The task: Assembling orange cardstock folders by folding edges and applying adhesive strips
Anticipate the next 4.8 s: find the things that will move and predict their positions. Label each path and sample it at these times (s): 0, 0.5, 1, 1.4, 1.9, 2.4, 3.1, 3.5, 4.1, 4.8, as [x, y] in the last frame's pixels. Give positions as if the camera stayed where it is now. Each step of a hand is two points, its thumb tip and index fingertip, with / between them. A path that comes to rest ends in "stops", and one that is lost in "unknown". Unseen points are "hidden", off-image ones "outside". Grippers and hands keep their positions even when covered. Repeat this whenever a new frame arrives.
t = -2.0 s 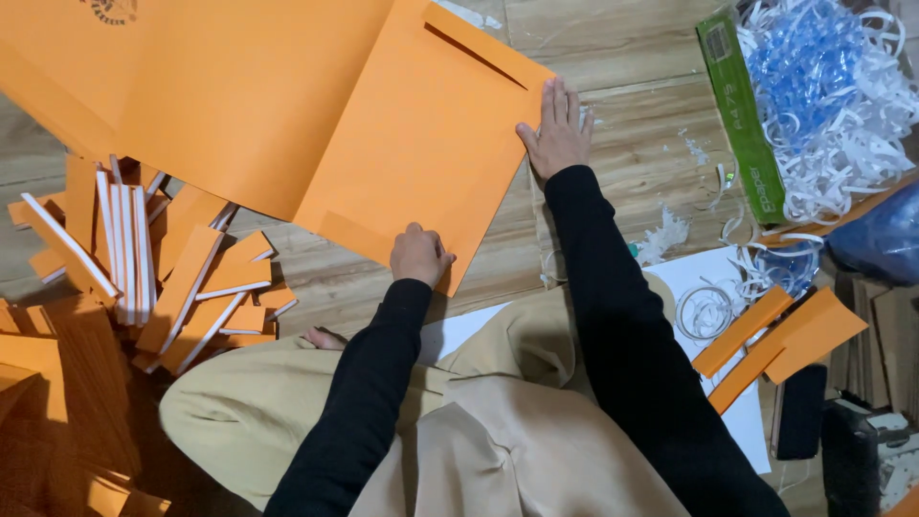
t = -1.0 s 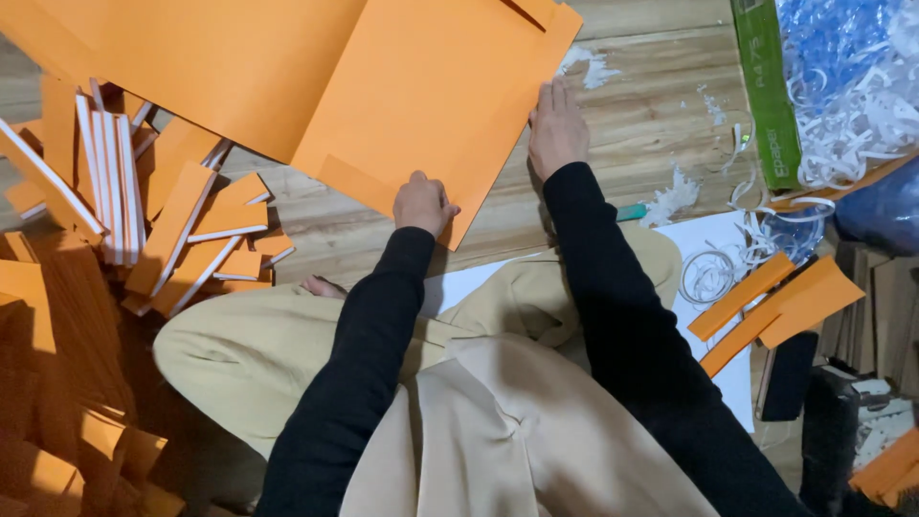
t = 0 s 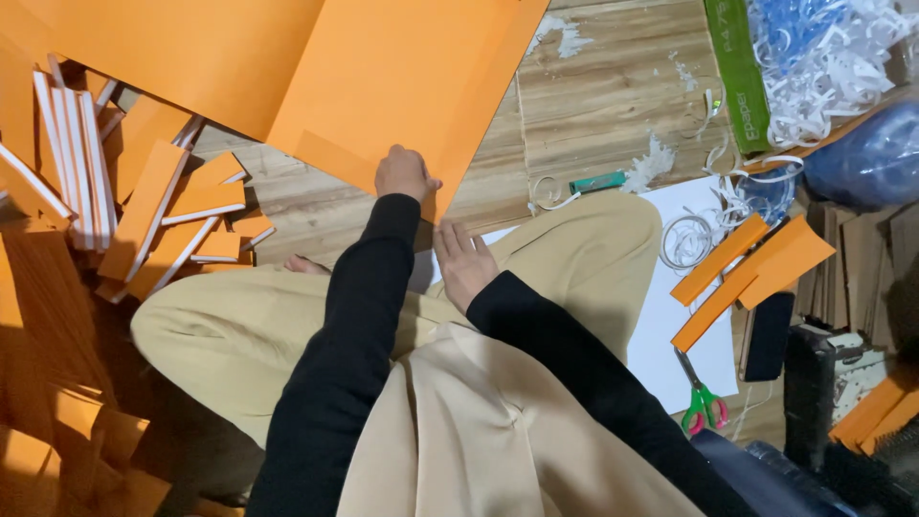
orange cardstock folder: [306, 50] [308, 37] [314, 7] [313, 5] [314, 5] [322, 10] [307, 24] [299, 28] stops
small teal stapler: [597, 182] [597, 182] [597, 182] [597, 182] [597, 182] [602, 176] [607, 168] [473, 149] [503, 56] outside
left hand: [436, 183]/[421, 181] [429, 189]/[432, 154] [423, 185]/[457, 134] [411, 169]/[459, 118] [419, 167]/[463, 121] [426, 173]/[465, 122] [432, 188]/[457, 117] [424, 186]/[450, 117] [423, 184]/[453, 116] [316, 120]/[233, 92]
right hand: [446, 262]/[436, 230] [452, 213]/[452, 178] [498, 77]/[516, 37] [524, 20]/outside [554, 53]/[581, 49] [574, 196]/[581, 179] [601, 179]/[612, 163] [479, 159]/[477, 144] [512, 69]/[509, 63] [551, 42]/[587, 4]

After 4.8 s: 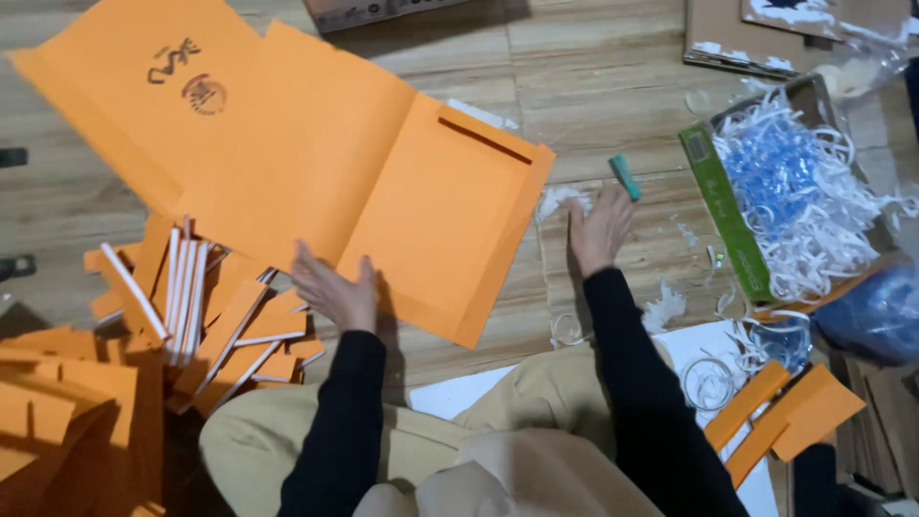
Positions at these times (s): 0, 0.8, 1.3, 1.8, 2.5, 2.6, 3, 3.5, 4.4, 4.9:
orange cardstock folder: [370, 194] [462, 222] [293, 291] hidden hidden hidden hidden hidden hidden hidden
orange cardstock folder: [165, 89] [165, 89] [165, 89] [165, 89] [179, 74] [191, 68] [434, 205] [416, 210] [506, 174] [506, 174]
orange adhesive strip: hidden hidden hidden hidden hidden hidden hidden hidden [394, 265] [471, 299]
left hand: [374, 263]/[314, 243] [403, 303]/[368, 266] [139, 408]/[121, 347] outside [333, 280]/[337, 265] [330, 281]/[333, 265] [415, 273]/[399, 270] [384, 283]/[376, 273] [398, 236]/[382, 215] [423, 314]/[420, 314]
right hand: [569, 207]/[598, 183] [510, 318]/[507, 284] [528, 277]/[526, 282] [474, 260]/[470, 253] [317, 103]/[322, 96] [320, 84]/[324, 89] [548, 262]/[549, 255] [520, 266]/[519, 263] [475, 260]/[483, 236] [497, 280]/[502, 282]

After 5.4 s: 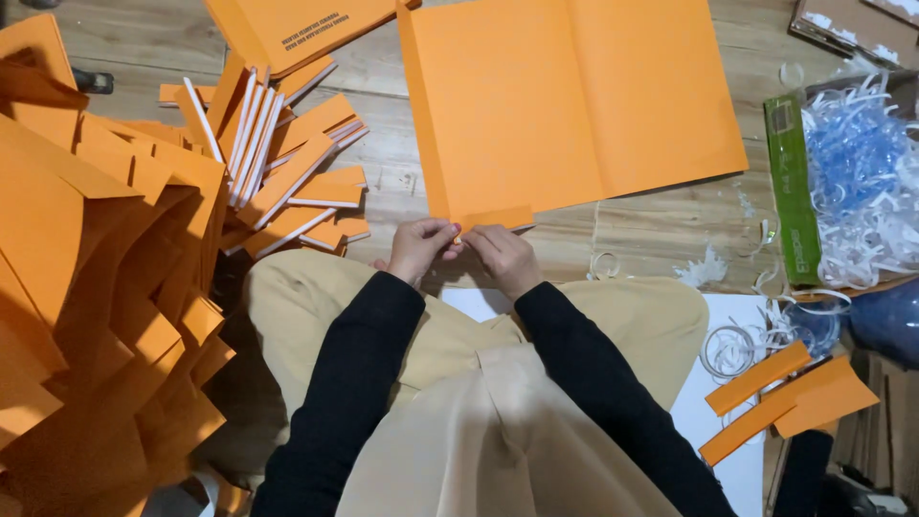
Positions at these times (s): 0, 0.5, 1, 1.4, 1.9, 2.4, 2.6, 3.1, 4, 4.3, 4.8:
orange cardstock folder: [582, 89] [582, 89] [582, 89] [582, 89] [582, 89] [583, 94] [595, 100] [598, 108] [601, 117] stops
orange adhesive strip: [492, 220] [501, 216] [504, 213] [509, 199] [515, 162] [543, 171] [522, 201] [514, 198] stops
left hand: [459, 227]/[455, 225] [459, 228]/[457, 228] [457, 221]/[456, 223] [457, 216]/[453, 217] [517, 240]/[510, 238] [453, 207]/[436, 179] [479, 201]/[460, 162] [466, 201]/[465, 160] [477, 202]/[467, 159] [481, 202]/[467, 159] [485, 204]/[468, 159]
right hand: [464, 241]/[466, 237] [466, 238]/[467, 236] [502, 217]/[503, 215] [757, 217]/[757, 222] [575, 165]/[526, 169] [548, 174]/[545, 169] [539, 203]/[534, 200] [524, 199]/[523, 193] [528, 200]/[527, 191] [528, 200]/[526, 191] [527, 201]/[535, 196]

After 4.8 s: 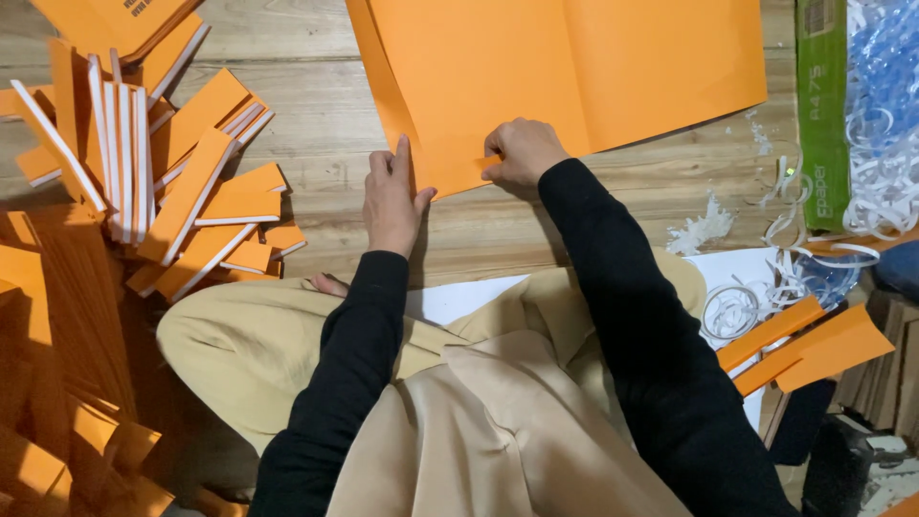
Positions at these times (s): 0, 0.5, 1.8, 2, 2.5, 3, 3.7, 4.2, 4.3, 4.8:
orange cardstock folder: [572, 55] [565, 51] [551, 34] [556, 44] [555, 20] [564, 18] outside outside [443, 14] outside
small teal stapler: hidden hidden hidden hidden hidden hidden hidden [719, 50] [722, 43] [739, 114]
orange adhesive strip: [471, 172] [477, 168] [488, 161] [496, 162] [492, 160] [495, 167] [495, 157] hidden hidden hidden
left hand: [433, 192]/[402, 139] [459, 205]/[468, 184] [451, 206]/[459, 182] [448, 194]/[451, 190] [445, 185]/[441, 176] [546, 257]/[578, 226] [545, 159]/[543, 115] [498, 174]/[519, 148] [500, 157]/[522, 133] [570, 106]/[595, 95]
right hand: [485, 176]/[494, 167] [483, 177]/[495, 166] [523, 210]/[519, 169] [597, 197]/[604, 178] [704, 234]/[714, 224] [640, 257]/[651, 223] [696, 117]/[710, 88] [644, 68]/[666, 11] [699, 68]/[709, 40] [718, 127]/[741, 109]

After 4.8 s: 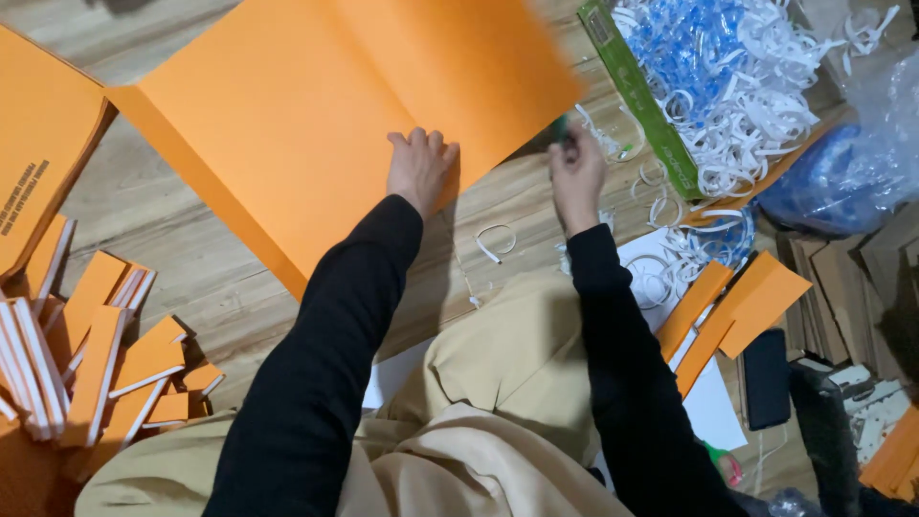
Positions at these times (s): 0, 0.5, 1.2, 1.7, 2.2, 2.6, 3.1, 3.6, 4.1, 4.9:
orange cardstock folder: [359, 79] [369, 94] [360, 109] [361, 113] [333, 114] [175, 56] [243, 181] [232, 187] stops
small teal stapler: [563, 132] [471, 200] [341, 295] [556, 272] stops
orange adhesive strip: hidden [387, 228] [390, 233] [360, 259] [332, 189] [308, 127] [275, 42] hidden hidden hidden
orange adhesive strip: hidden hidden hidden hidden hidden hidden [119, 406] [346, 320] [355, 281] [349, 291]
left hand: [430, 167]/[450, 149] [347, 252]/[335, 240] [347, 254]/[341, 244] [294, 281]/[274, 272] [46, 320]/outside [124, 329]/[110, 346] [98, 399]/[75, 381] [351, 289]/[353, 263] [319, 303]/[312, 288] [325, 301]/[318, 288]
right hand: [554, 147]/[566, 126] [367, 289]/[341, 272] [367, 308]/[341, 294] [461, 229]/[456, 177] [225, 102]/[118, 64] outside [419, 133]/[429, 110] [339, 323]/[347, 309] [329, 342]/[324, 327] [311, 348]/[318, 338]

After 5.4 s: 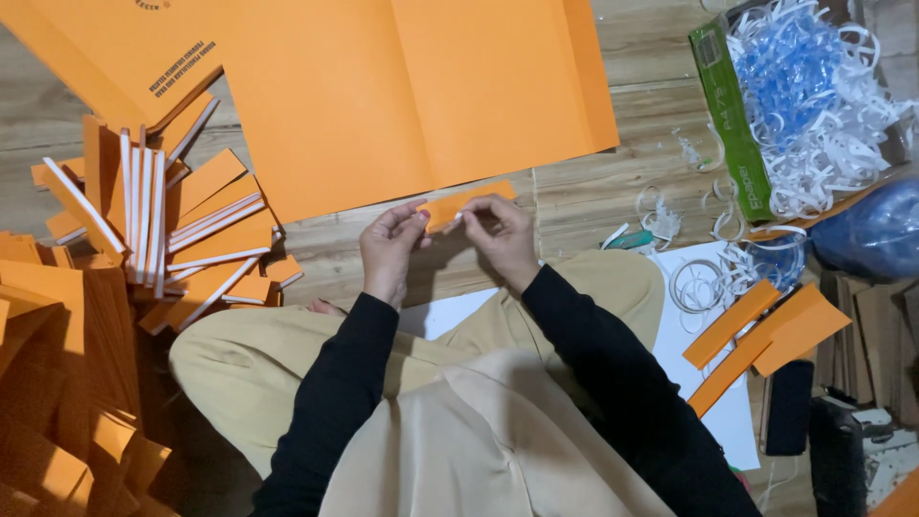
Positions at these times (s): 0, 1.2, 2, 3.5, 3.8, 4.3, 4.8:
orange cardstock folder: [411, 79] [413, 48] [412, 57] [410, 62] [405, 63] [401, 52] [395, 66]
orange adhesive strip: [465, 204] [500, 147] [537, 148] [535, 147] [525, 153] [501, 154] [499, 157]
left hand: [424, 213]/[418, 201] [502, 154]/[490, 141] [538, 161]/[530, 162] [536, 163]/[525, 163] [528, 164]/[515, 151] [475, 175]/[442, 164] [471, 180]/[451, 163]
right hand: [460, 217]/[460, 212] [591, 138]/[626, 103] [569, 148]/[568, 127] [558, 153]/[566, 123] [552, 157]/[567, 119] stops

